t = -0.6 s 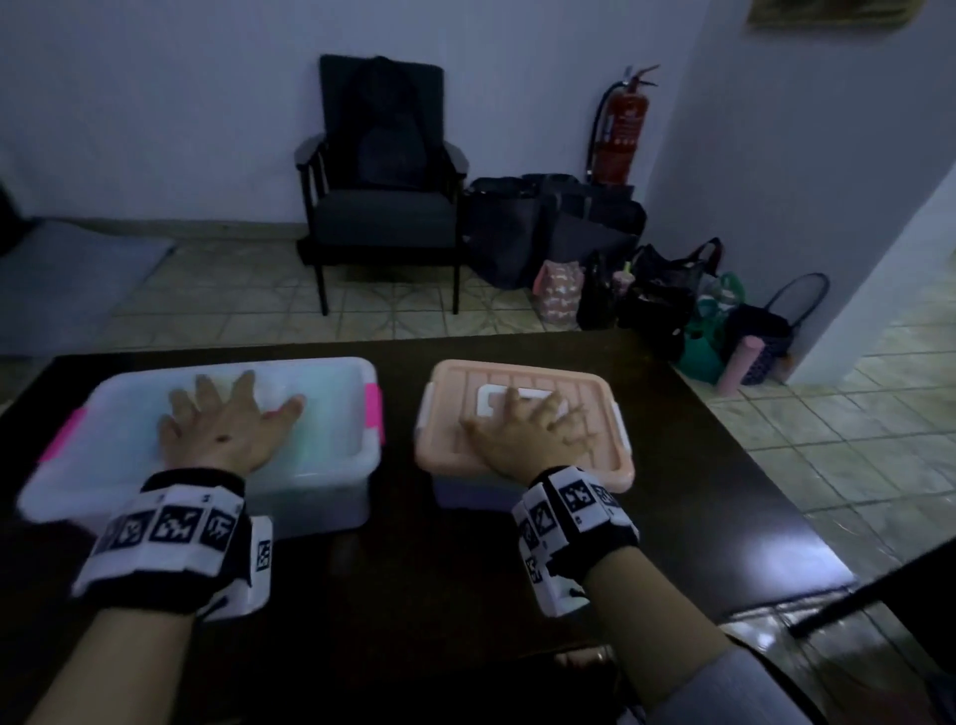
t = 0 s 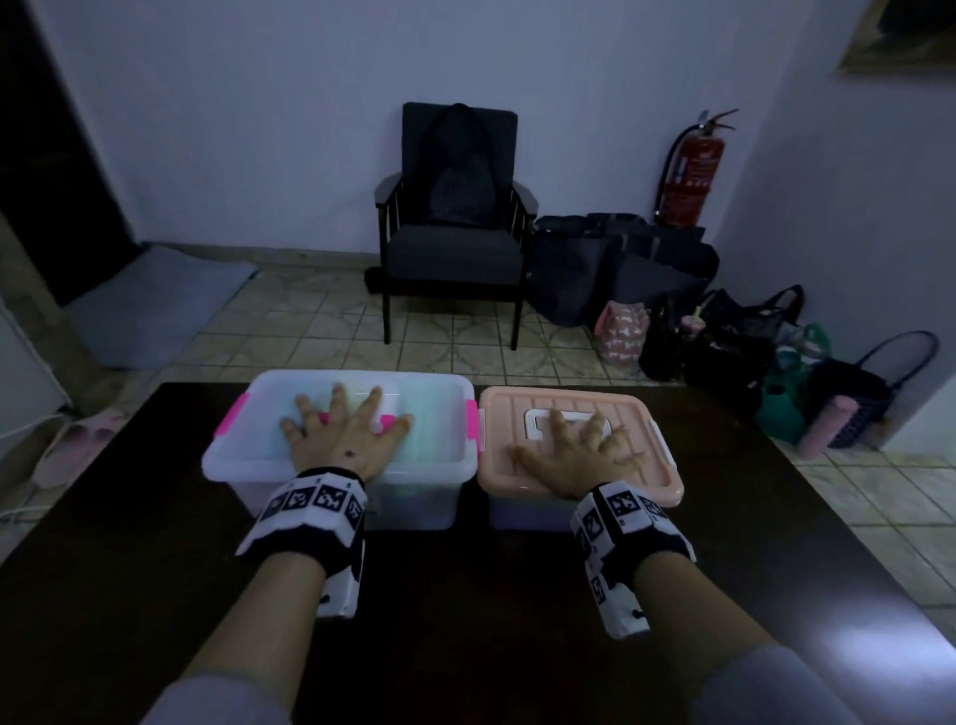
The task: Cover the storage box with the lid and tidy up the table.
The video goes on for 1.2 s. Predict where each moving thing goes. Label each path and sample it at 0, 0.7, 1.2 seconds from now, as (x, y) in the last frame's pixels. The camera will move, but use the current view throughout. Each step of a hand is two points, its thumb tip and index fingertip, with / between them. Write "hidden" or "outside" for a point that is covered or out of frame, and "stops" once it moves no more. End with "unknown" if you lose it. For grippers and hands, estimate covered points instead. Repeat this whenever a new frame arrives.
clear storage box with pink latches: (348, 445) (370, 391) (373, 378)
small storage box with peach lid: (574, 453) (561, 396) (558, 385)
left hand: (410, 412)/(375, 383) (420, 362)/(387, 342) (422, 353)/(389, 333)
right hand: (508, 444)/(556, 408) (504, 390)/(543, 359) (504, 382)/(540, 355)

